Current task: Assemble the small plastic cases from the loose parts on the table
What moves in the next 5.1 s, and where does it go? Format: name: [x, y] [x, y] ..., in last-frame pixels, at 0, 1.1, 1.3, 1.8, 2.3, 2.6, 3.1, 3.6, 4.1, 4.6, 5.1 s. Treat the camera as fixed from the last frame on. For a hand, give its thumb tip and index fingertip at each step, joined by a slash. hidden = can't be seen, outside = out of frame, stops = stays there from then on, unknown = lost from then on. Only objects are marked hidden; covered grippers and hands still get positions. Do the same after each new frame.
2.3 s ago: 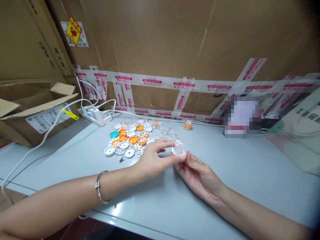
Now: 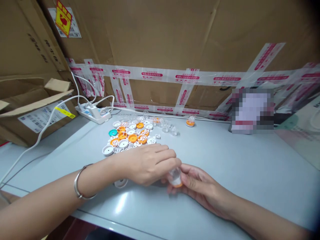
clear plastic case with orange and white base: [175, 177] [179, 164] [179, 156] [179, 158] [179, 157] [175, 159] [178, 159] [176, 163] [181, 154] hidden hidden
left hand: [170, 173]/[175, 168] [179, 156]/[167, 162] [176, 159]/[174, 148] [176, 153]/[172, 151] [178, 156]/[171, 153] [172, 161]/[177, 154] [175, 163]/[169, 157] [178, 165]/[178, 158] [175, 153]/[187, 138] [183, 163]/[172, 162] [181, 152]/[172, 154]
right hand: [177, 173]/[167, 177] [177, 169]/[172, 160] [182, 155]/[176, 157] [179, 155]/[175, 157] [179, 157]/[174, 155] [180, 160]/[173, 158] [177, 162]/[174, 158] [181, 164]/[171, 162] [188, 154]/[180, 156] [174, 164]/[185, 175] [175, 155]/[185, 165]

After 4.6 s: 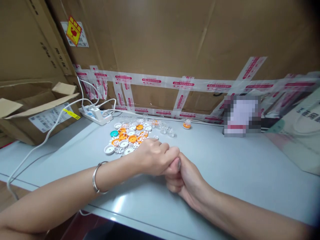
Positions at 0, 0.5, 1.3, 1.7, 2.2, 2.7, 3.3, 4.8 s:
clear plastic case with orange and white base: hidden hidden [166, 154] [165, 158] [169, 143] [169, 142] [166, 141] [195, 129]
left hand: [177, 160]/[168, 160] [176, 151]/[168, 153] [164, 139]/[159, 145] [167, 148]/[159, 148] [160, 124]/[166, 131] [170, 139]/[171, 132] [169, 147]/[171, 130] [163, 136]/[165, 132]
right hand: [170, 161]/[179, 171] [171, 154]/[179, 162] [167, 148]/[167, 148] [167, 149]/[165, 151] [172, 141]/[165, 140] [173, 141]/[166, 141] [170, 142]/[171, 138] [193, 130]/[192, 128]

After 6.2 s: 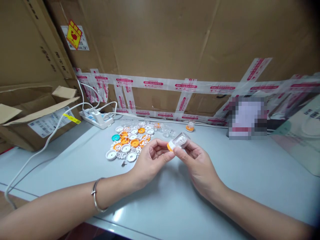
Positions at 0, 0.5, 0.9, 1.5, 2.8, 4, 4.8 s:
clear plastic case with orange and white base: [177, 142] [185, 138] [203, 128] [200, 128] stops
white round plastic disc: [125, 185] [125, 185] [125, 185] [125, 185] [156, 177] [186, 165] [181, 172]
left hand: [176, 152]/[170, 149] [172, 146]/[170, 141] [157, 132]/[159, 132] [152, 129]/[150, 135] [150, 186]/[155, 180] [176, 172]/[179, 176] [179, 181]/[178, 166]
right hand: [174, 147]/[173, 145] [184, 140]/[181, 138] [199, 131]/[206, 125] [196, 152]/[195, 159] [179, 167]/[178, 168] [187, 173]/[182, 163] [182, 179]/[179, 169]

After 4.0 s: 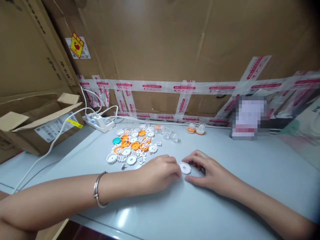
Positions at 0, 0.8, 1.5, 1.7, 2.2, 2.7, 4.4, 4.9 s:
white round plastic disc: [185, 168] [181, 175] [179, 175] [179, 175] [179, 174] [176, 169] stops
orange round plastic cap: [135, 146] [135, 146] [135, 146] [135, 146] [135, 146] [135, 146] [138, 145] [155, 142]
left hand: [175, 175]/[179, 179] [179, 184]/[178, 169] [176, 181]/[177, 171] [176, 180]/[177, 172] [175, 178]/[177, 171] [172, 173]/[175, 168] [137, 146]/[136, 149] [148, 143]/[151, 145]
right hand: [187, 176]/[182, 166] [181, 183]/[179, 172] [179, 183]/[178, 173] [180, 182]/[179, 173] [183, 181]/[179, 172] [179, 174]/[174, 166] [180, 178]/[176, 166] [181, 179]/[176, 166]

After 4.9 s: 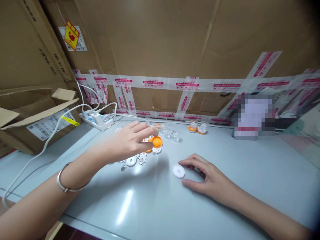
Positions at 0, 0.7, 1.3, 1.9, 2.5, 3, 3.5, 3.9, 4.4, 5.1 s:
orange round plastic cap: [157, 142] [166, 149] [167, 158] [160, 147] stops
left hand: [150, 143]/[153, 145] [163, 148]/[167, 145] [168, 163]/[171, 158] [160, 147]/[162, 141] [99, 126]/[102, 126] [106, 137]/[108, 135] [106, 137]/[107, 138] [139, 137]/[141, 139] [178, 168]/[177, 168] [171, 168]/[174, 168]
right hand: [184, 180]/[178, 167] [183, 180]/[178, 166] [182, 177]/[177, 169] [183, 177]/[177, 169] [183, 177]/[178, 170] [183, 178]/[178, 170] [183, 178]/[177, 170] [182, 178]/[177, 168] [179, 174]/[175, 166] [181, 173]/[178, 162]

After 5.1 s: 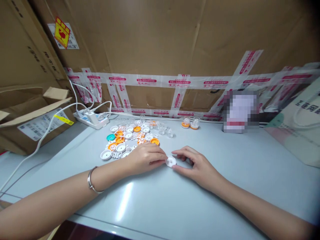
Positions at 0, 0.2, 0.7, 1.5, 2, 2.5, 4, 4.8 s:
small white plastic gear: hidden hidden hidden hidden hidden hidden [138, 150] [168, 160]
left hand: [165, 161]/[168, 161] [164, 165]/[169, 164] [164, 165]/[172, 163] [164, 166]/[169, 164] [166, 168]/[171, 161] [123, 142]/[125, 144] [139, 152]/[141, 156] [163, 161]/[169, 161]
right hand: [174, 165]/[171, 155] [178, 163]/[173, 158] [177, 164]/[168, 162] [178, 164]/[168, 164] [178, 164]/[170, 162] [175, 165]/[171, 157] [171, 165]/[167, 157] [170, 167]/[166, 158]

